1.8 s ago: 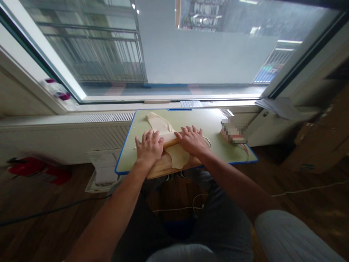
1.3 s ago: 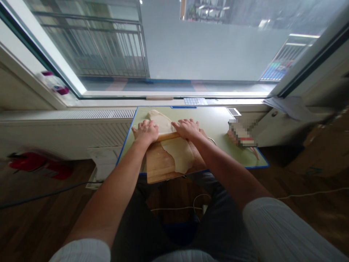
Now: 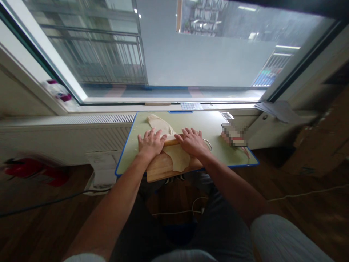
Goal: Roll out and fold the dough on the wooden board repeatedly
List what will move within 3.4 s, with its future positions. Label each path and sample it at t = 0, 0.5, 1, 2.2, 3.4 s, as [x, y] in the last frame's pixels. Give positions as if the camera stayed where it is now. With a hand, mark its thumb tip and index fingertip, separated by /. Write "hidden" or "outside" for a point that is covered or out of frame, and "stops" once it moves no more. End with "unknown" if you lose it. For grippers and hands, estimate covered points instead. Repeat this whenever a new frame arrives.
wooden rolling pin: [171, 143] [169, 139] [177, 152] [175, 164] [170, 150]
left hand: [165, 135]/[162, 131] [165, 131]/[162, 126] [170, 157]/[170, 150] [174, 171]/[175, 160] [161, 159]/[162, 152]
right hand: [176, 135]/[182, 130] [175, 129]/[178, 129] [186, 156]/[191, 145] [189, 165]/[193, 153] [185, 175]/[185, 168]

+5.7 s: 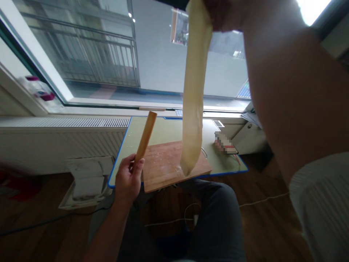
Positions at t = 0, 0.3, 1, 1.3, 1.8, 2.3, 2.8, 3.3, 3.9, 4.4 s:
wooden rolling pin: [143, 142] [143, 142] [153, 142] [153, 144] [174, 155] [181, 147] [185, 148] [192, 130] [190, 121] [191, 119]
sheet of pale dough: [194, 91] [187, 140] [187, 140] [183, 142] [184, 142] [185, 142] [189, 144] [190, 144] [181, 145] [182, 145]
left hand: [143, 159]/[138, 156] [143, 158]/[137, 155] [150, 159]/[144, 154] [149, 159]/[144, 154] [168, 155]/[171, 151] [168, 163]/[172, 157] [183, 168]/[182, 168] [188, 163]/[186, 164] [186, 127]/[181, 126] [187, 123]/[186, 123]
right hand: [227, 5]/[213, 35] [194, 78]/[198, 90] [180, 159]/[182, 158] [166, 167]/[168, 162] [185, 158]/[185, 156] [189, 159]/[189, 156] [194, 158]/[195, 153] [196, 142]/[196, 142] [193, 132]/[193, 130] [193, 130]/[191, 129]

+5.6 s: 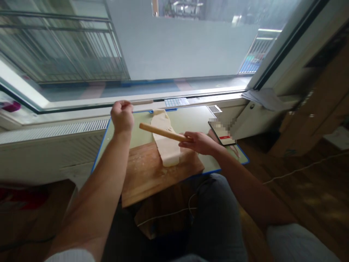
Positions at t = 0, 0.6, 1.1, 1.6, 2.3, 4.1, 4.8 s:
wooden rolling pin: [167, 135] [164, 140] [169, 137] [157, 146] [159, 145] [160, 147] [162, 150]
sheet of pale dough: [166, 140] [166, 140] [162, 149] [163, 143] [164, 142] [163, 144] [165, 145]
left hand: [133, 105]/[132, 103] [165, 148]/[159, 138] [167, 174]/[169, 172] [148, 132]/[147, 131] [152, 135]/[151, 132] [151, 139]/[151, 133] [160, 135]/[153, 130]
right hand: [179, 145]/[185, 145] [183, 142]/[179, 136] [184, 146]/[183, 141] [179, 144]/[176, 140] [174, 136]/[178, 132] unknown

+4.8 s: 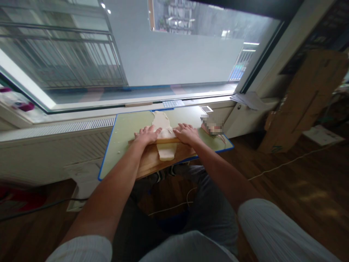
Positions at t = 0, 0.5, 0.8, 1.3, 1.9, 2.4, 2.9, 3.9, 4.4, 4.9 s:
left hand: [161, 128]/[154, 125] [159, 132]/[155, 128] [158, 140]/[155, 134] [156, 138]/[154, 132] [155, 126]/[153, 124] [157, 131]/[154, 127] [155, 136]/[154, 131] [156, 124]/[155, 122] [157, 127]/[156, 123] [158, 138]/[154, 132]
right hand: [174, 130]/[179, 124] [177, 133]/[181, 127] [178, 139]/[182, 134] [178, 137]/[180, 133] [175, 127]/[179, 123] [177, 132]/[180, 126] [177, 136]/[179, 132] [172, 125]/[172, 123] [172, 127]/[177, 121] [176, 141]/[179, 135]

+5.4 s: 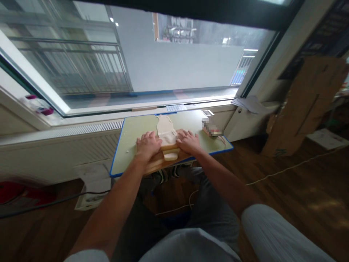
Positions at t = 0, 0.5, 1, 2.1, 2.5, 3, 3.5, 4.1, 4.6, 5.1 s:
left hand: [160, 140]/[156, 135] [163, 146]/[161, 140] [162, 140]/[160, 134] [162, 136]/[160, 131] [162, 138]/[160, 133] [161, 144]/[160, 138] [159, 129]/[157, 128] [161, 135]/[158, 132] [162, 143]/[159, 138] [162, 137]/[159, 133]
right hand: [178, 140]/[178, 134] [181, 145]/[183, 141] [176, 140]/[175, 131] [175, 135]/[177, 130] [177, 138]/[178, 131] [177, 142]/[180, 136] [173, 129]/[178, 125] [175, 134]/[179, 129] [177, 141]/[181, 135] [177, 137]/[180, 130]

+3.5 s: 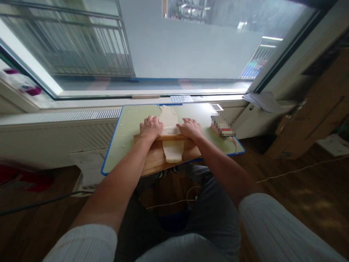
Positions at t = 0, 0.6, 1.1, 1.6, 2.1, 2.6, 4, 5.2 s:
wooden rolling pin: [167, 138] [169, 141] [170, 146] [169, 142] [171, 150] [168, 140] [169, 144] [168, 144]
left hand: [161, 123]/[159, 120] [164, 130]/[161, 125] [164, 139]/[161, 132] [164, 132]/[161, 127] [165, 145]/[161, 137] [164, 128]/[161, 124] [164, 135]/[161, 131] [163, 134]/[161, 129]
right hand: [178, 124]/[183, 120] [180, 130]/[184, 124] [182, 139]/[186, 131] [182, 133]/[185, 125] [184, 145]/[188, 137] [180, 129]/[183, 124] [180, 136]/[183, 132] [180, 135]/[184, 128]

